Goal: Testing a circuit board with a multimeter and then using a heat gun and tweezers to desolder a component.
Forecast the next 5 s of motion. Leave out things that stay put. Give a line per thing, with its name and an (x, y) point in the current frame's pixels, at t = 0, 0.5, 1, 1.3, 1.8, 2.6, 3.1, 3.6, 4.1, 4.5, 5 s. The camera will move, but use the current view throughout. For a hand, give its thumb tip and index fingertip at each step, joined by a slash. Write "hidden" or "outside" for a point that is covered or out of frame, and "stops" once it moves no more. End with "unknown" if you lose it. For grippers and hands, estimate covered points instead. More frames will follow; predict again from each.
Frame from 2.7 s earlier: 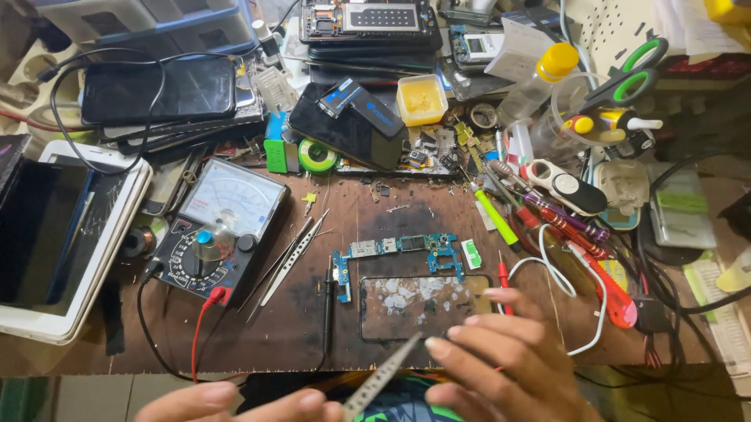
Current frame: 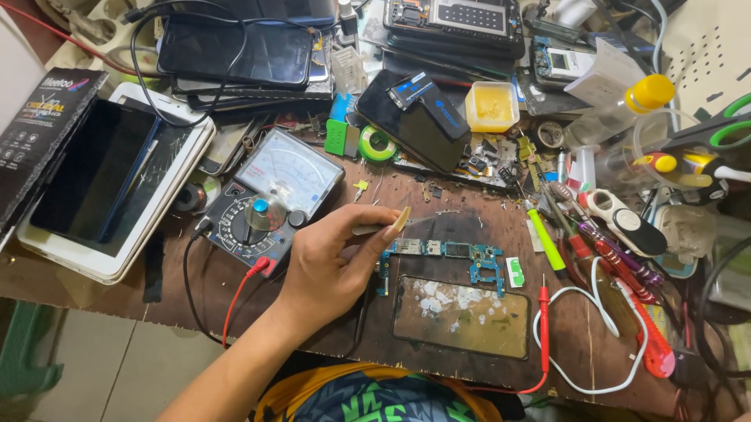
perforated silver straight tweezers: (383, 229) (380, 227) (385, 242) (401, 252) (408, 250) (377, 216) (427, 146) (477, 96) (469, 90) (470, 90) (468, 84)
black hot air gun: hidden hidden (669, 264) (623, 215) (632, 226) (648, 213) (668, 209) (715, 213) (723, 215) (715, 210) (710, 209)
left hand: (392, 230)/(398, 217) (389, 230)/(400, 217) (396, 240)/(406, 234) (396, 254)/(403, 250) (402, 253)/(410, 250) (375, 219)/(370, 208) (425, 146)/(416, 139) (476, 94)/(470, 93) (469, 91)/(464, 92) (471, 90)/(465, 89) (465, 81)/(462, 82)

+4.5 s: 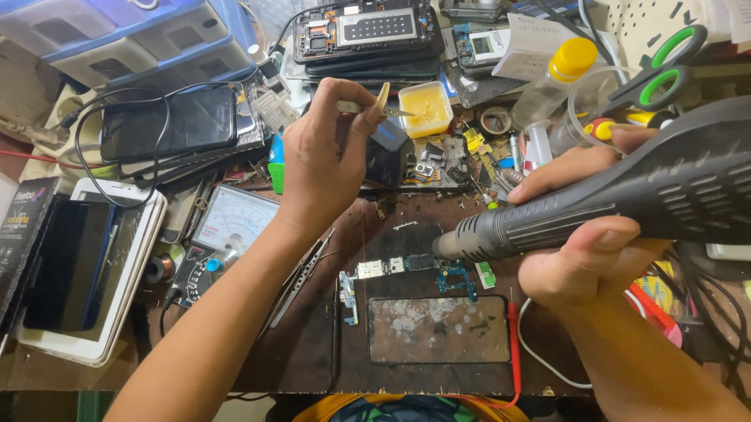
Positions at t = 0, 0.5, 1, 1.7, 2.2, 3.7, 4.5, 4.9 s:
perforated silver straight tweezers: (370, 110) (365, 106) (370, 110) (370, 109) (367, 110) (358, 271) stops
black hot air gun: (610, 193) (603, 194) (603, 197) (601, 195) (599, 197) (559, 201) (546, 201) (549, 199)
left hand: (372, 109)/(364, 111) (361, 103)/(357, 106) (366, 107)/(362, 109) (370, 109)/(366, 109) (361, 106)/(358, 108) (354, 274)/(350, 266) stops
right hand: (617, 218)/(572, 174) (606, 218)/(595, 156) (602, 221)/(578, 161) (600, 218)/(607, 148) (601, 218)/(591, 154) (579, 207)/(540, 192) (539, 216)/(547, 165) (542, 214)/(521, 193)

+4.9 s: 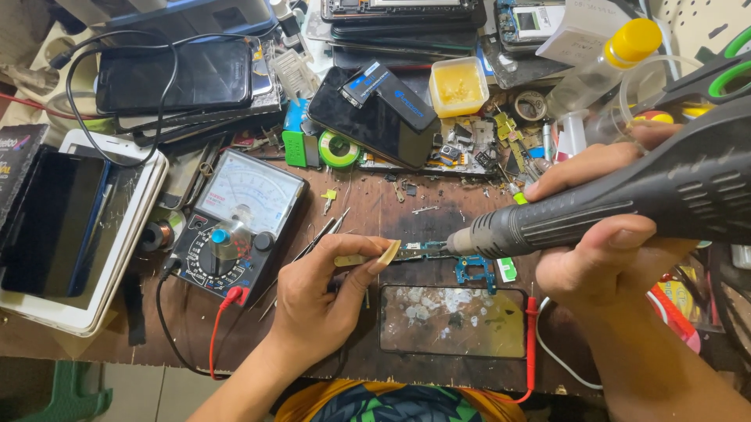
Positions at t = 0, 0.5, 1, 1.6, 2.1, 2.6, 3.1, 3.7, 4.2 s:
perforated silver straight tweezers: (379, 258) (378, 259) (379, 260) (379, 260) (379, 263) (380, 262) (369, 261) (335, 167) (413, 68)
black hot air gun: (618, 196) (619, 196) (616, 197) (615, 201) (621, 202) (623, 194) (632, 201) (661, 220) (680, 222)
left hand: (375, 260)/(374, 253) (375, 261)/(374, 253) (374, 261)/(372, 253) (373, 261)/(373, 253) (374, 265)/(374, 258) (373, 266)/(375, 259) (365, 264)/(363, 254) (352, 167)/(338, 159) (427, 71)/(418, 71)
right hand: (623, 211)/(575, 187) (627, 208)/(610, 157) (619, 215)/(649, 142) (618, 225)/(662, 144) (633, 214)/(560, 212) (626, 205)/(589, 166) (622, 218)/(583, 191) outside/(638, 199) outside/(675, 192)

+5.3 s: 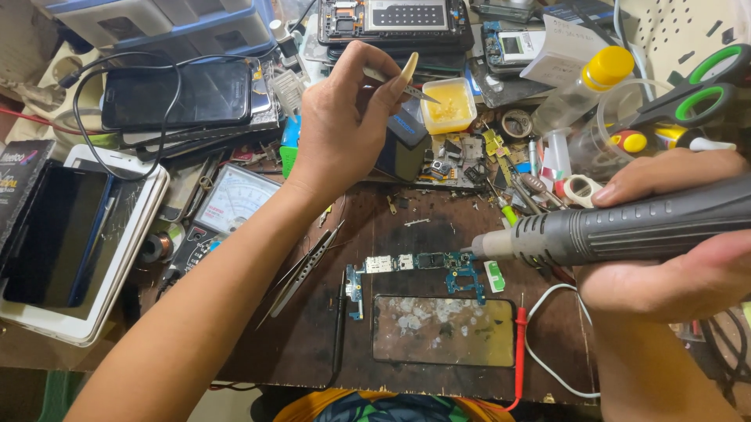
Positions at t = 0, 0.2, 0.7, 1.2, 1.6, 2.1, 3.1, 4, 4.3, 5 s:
right hand: (748, 239)/(625, 212) (746, 238)/(624, 212) (744, 240)/(620, 210) (742, 239)/(619, 208) (740, 235)/(621, 205) (738, 237)/(618, 204) (736, 233)/(633, 198) (734, 234)/(624, 203) (735, 234)/(618, 210) (731, 229)/(630, 199)

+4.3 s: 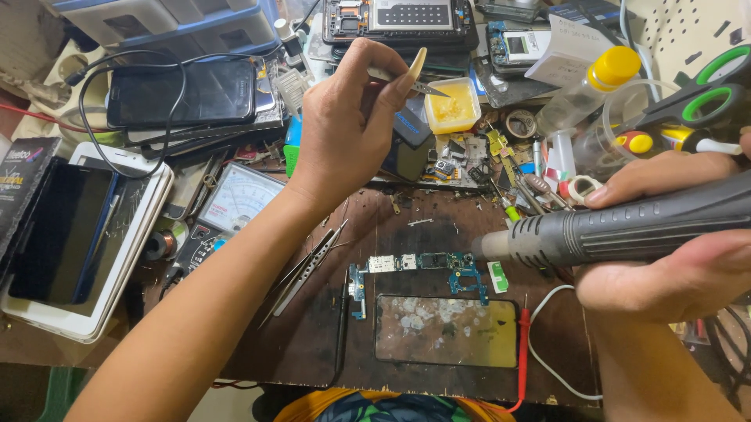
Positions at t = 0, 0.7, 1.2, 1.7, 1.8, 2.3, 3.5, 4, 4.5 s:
perforated silver straight tweezers: (405, 82) (409, 89) (406, 91) (411, 93) (410, 94) (416, 96) (345, 236) (371, 266) (371, 266)
black hot air gun: (628, 229) (629, 226) (624, 225) (625, 227) (624, 226) (624, 227) (610, 229) (600, 227) (586, 225)
left hand: (408, 79)/(396, 85) (412, 85)/(404, 87) (411, 87)/(403, 89) (414, 88)/(406, 90) (415, 89)/(407, 91) (423, 94)/(416, 92) (358, 237)/(351, 228) (369, 268)/(367, 258) (372, 268)/(369, 257)
right hand: (744, 237)/(624, 212) (740, 232)/(636, 201) (734, 229)/(627, 211) (734, 233)/(630, 209) (734, 233)/(627, 211) (736, 232)/(620, 211) (707, 231)/(611, 205) (681, 221)/(583, 215) (636, 231)/(618, 173)

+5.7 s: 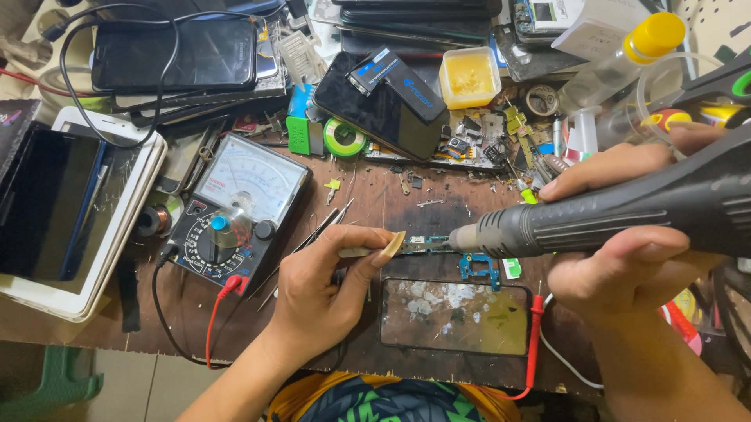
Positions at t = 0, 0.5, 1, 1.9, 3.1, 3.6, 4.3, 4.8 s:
perforated silver straight tweezers: (383, 251) (382, 251) (382, 252) (345, 227) (349, 239) (342, 248) (339, 257) (339, 257)
black hot air gun: (618, 211) (621, 211) (621, 205) (660, 217) (649, 212) (642, 211) (633, 211) (639, 213)
left hand: (380, 254)/(380, 243) (380, 253)/(381, 244) (379, 254)/(379, 244) (327, 236)/(323, 227) (311, 277)/(348, 257) (300, 311)/(346, 272) (302, 249)/(288, 257) (298, 246)/(282, 258)
right hand: (659, 219)/(606, 182) (676, 213)/(663, 153) (666, 199)/(596, 202) outside/(685, 183) outside/(689, 177) outside/(689, 184) outside/(681, 186) outside/(684, 184)

